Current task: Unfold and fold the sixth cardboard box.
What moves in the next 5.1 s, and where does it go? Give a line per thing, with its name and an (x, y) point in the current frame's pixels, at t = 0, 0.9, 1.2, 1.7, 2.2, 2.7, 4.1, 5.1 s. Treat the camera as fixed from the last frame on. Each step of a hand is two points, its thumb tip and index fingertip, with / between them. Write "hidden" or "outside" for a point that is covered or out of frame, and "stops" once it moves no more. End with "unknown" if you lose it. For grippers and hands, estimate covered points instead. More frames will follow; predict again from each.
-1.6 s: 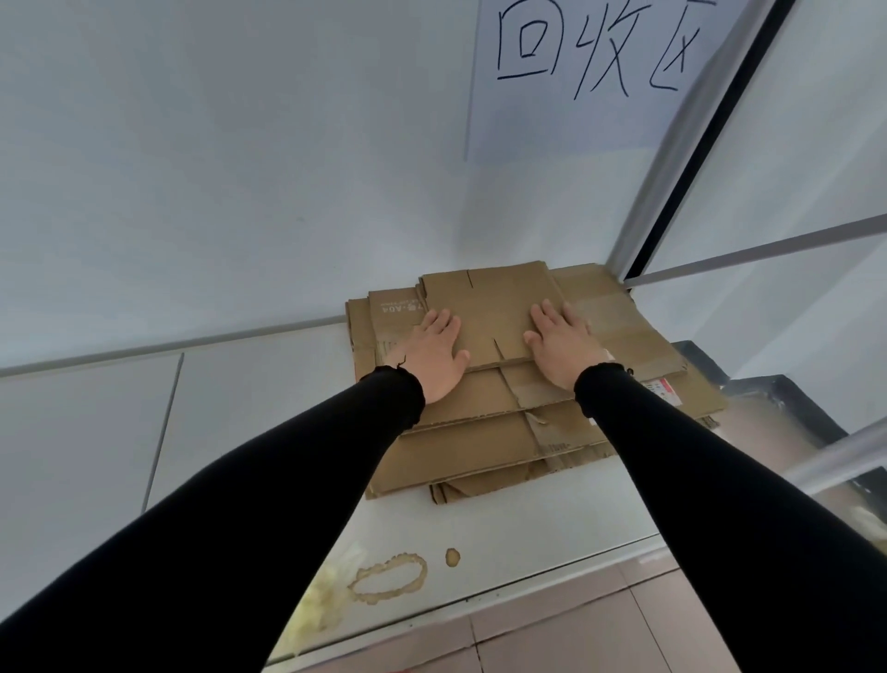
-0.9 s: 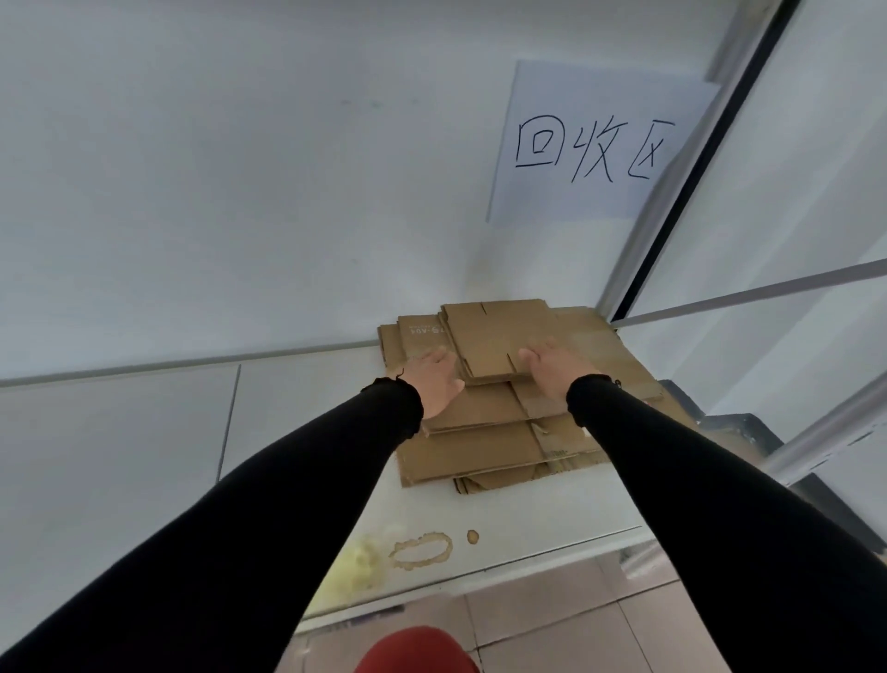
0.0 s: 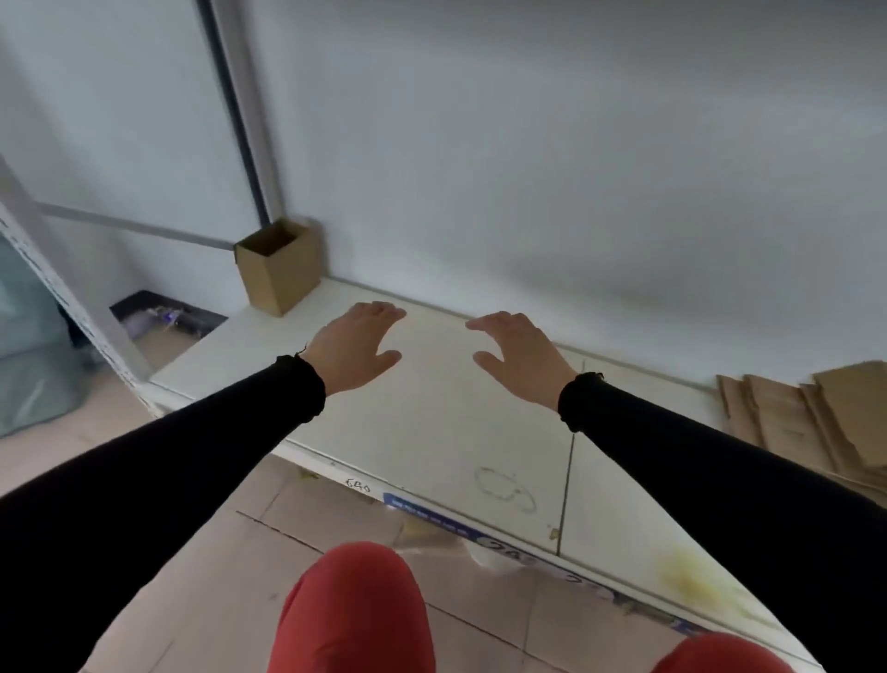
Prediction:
small brown cardboard box: (279, 266) (294, 273) (322, 289) (530, 431) (544, 444) (533, 453) (542, 453) (542, 450)
strip of clear tape: hidden hidden hidden (536, 475) (578, 453) (614, 434) (628, 440) (645, 447)
left hand: (399, 350)/(401, 306) (231, 277)/(241, 233) (264, 267)/(271, 270) (503, 375)/(492, 386) (550, 443)/(541, 456) (600, 422)/(584, 431) (596, 427)/(577, 435) (597, 426)/(581, 426)
right hand: (479, 352)/(471, 325) (270, 276)/(264, 243) (293, 283)/(294, 287) (545, 365)/(534, 369) (621, 479)/(634, 439) (637, 450)/(625, 443) (636, 435)/(632, 441) (651, 433)/(672, 454)

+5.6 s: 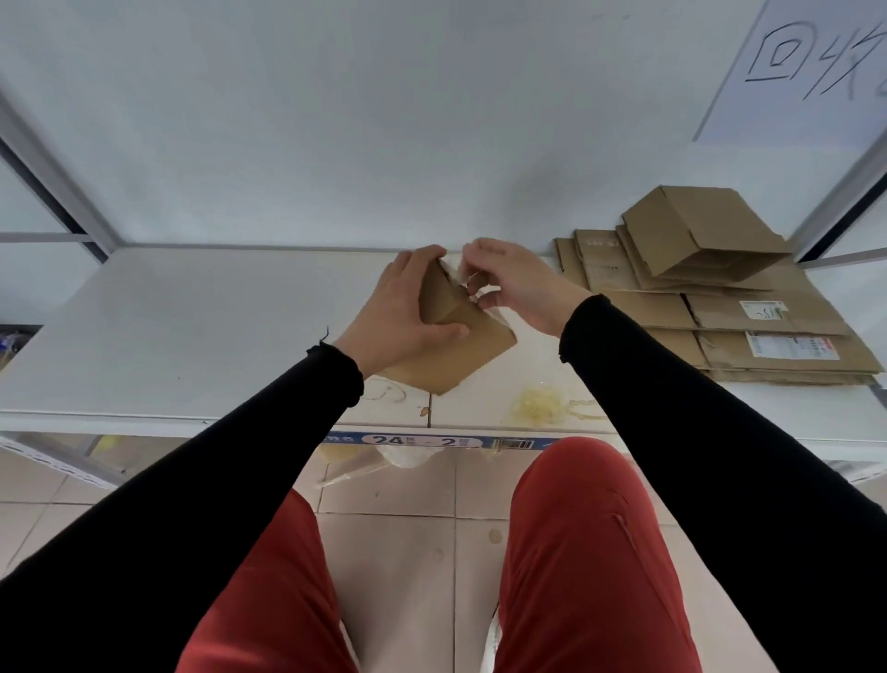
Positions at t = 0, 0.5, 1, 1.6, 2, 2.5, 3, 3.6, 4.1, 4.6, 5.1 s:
small brown cardboard box: (446, 333) (427, 346) (406, 351) (408, 352) (410, 350) (412, 349) stops
strip of clear tape: (460, 275) (405, 311) (432, 315) (422, 317) (440, 299) (447, 301) (464, 311) (465, 319) (557, 322) (543, 393) (544, 403)
left hand: (464, 328)/(443, 253) (438, 359)/(398, 292) (397, 374)/(364, 316) (406, 351)/(377, 314) (408, 357)/(394, 309) stops
right hand: (463, 246)/(467, 271) (410, 298)/(421, 310) (470, 279)/(481, 275) (416, 319)/(416, 319) (445, 294)/(438, 300) (452, 296)/(448, 305) (463, 297)/(460, 315) (465, 307)/(456, 323) (555, 317)/(554, 311) (545, 383)/(543, 395) (562, 369)/(557, 349)

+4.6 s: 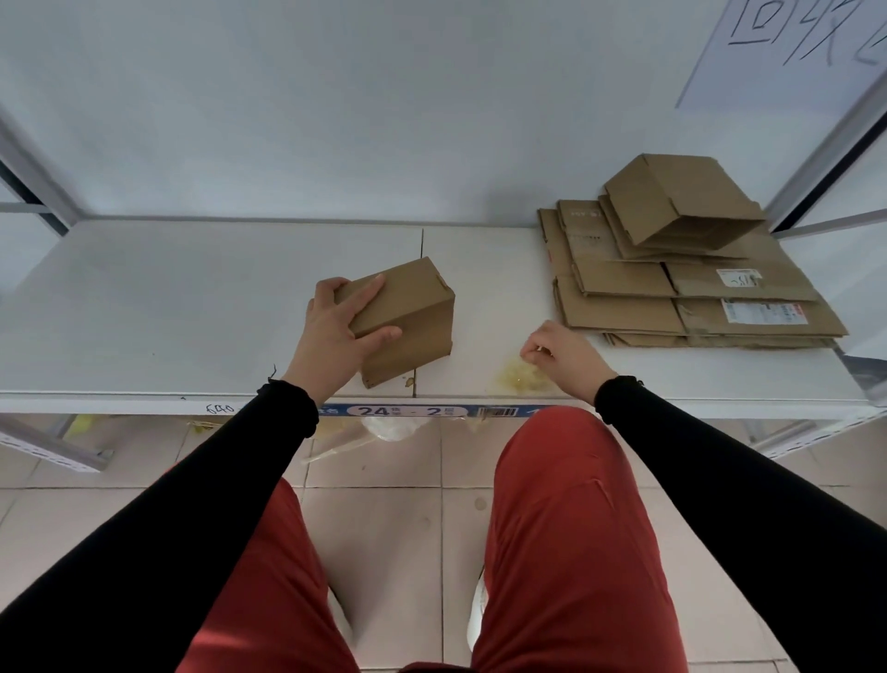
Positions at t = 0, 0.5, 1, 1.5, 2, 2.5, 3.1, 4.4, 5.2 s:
small brown cardboard box: (399, 319) (401, 320) (397, 321) (395, 317) (401, 319) (404, 284) (379, 330) (374, 334) (558, 199)
left hand: (396, 327)/(379, 280) (398, 328)/(382, 280) (370, 293)/(336, 256) (355, 251)/(361, 276) (390, 291)/(350, 266) (336, 259)/(360, 237) (371, 380)/(394, 332) (375, 356)/(335, 324) (509, 222)/(501, 174)
right hand: (529, 352)/(528, 364) (546, 337)/(541, 318) (436, 273)/(439, 261) (446, 265)/(451, 290) (429, 280)/(413, 290) (477, 240)/(454, 264) (453, 315)/(457, 348) (403, 354)/(423, 312) (602, 225)/(627, 178)

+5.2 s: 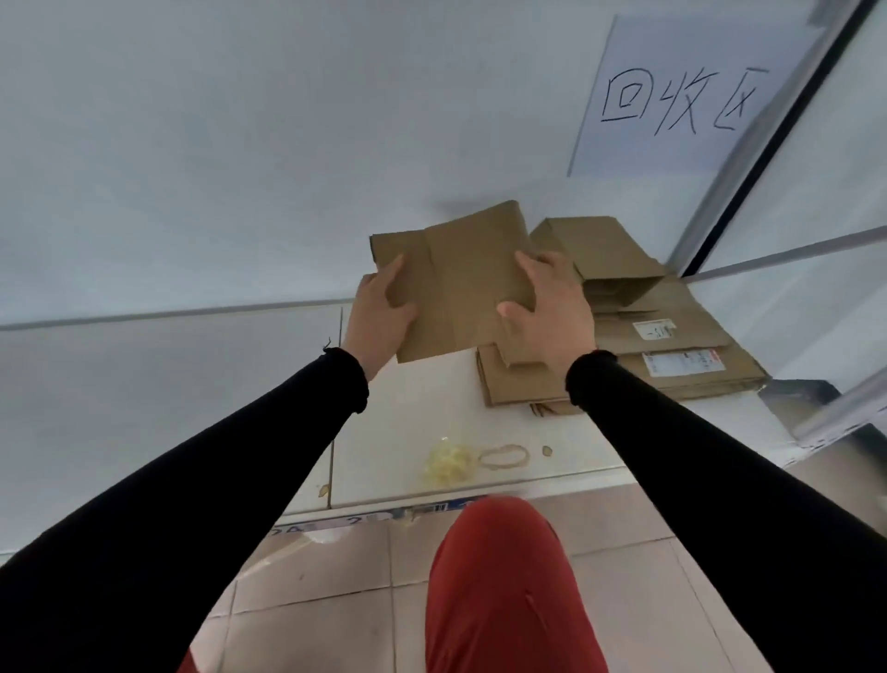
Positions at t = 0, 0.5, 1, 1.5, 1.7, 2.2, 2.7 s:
small brown cardboard box: (457, 280) (591, 231) (580, 284) (576, 291) (575, 292) (575, 291) (589, 263)
left hand: (410, 308)/(398, 259) (557, 261)/(538, 229) (562, 309)/(545, 277) (563, 313)/(544, 283) (561, 314)/(544, 285) (558, 314)/(545, 287) (539, 306)/(532, 288)
right hand: (505, 302)/(523, 254) (628, 245)/(638, 221) (608, 300)/(625, 278) (608, 304)/(618, 287) (608, 308)/(618, 288) (607, 306)/(621, 300) (628, 290)/(637, 287)

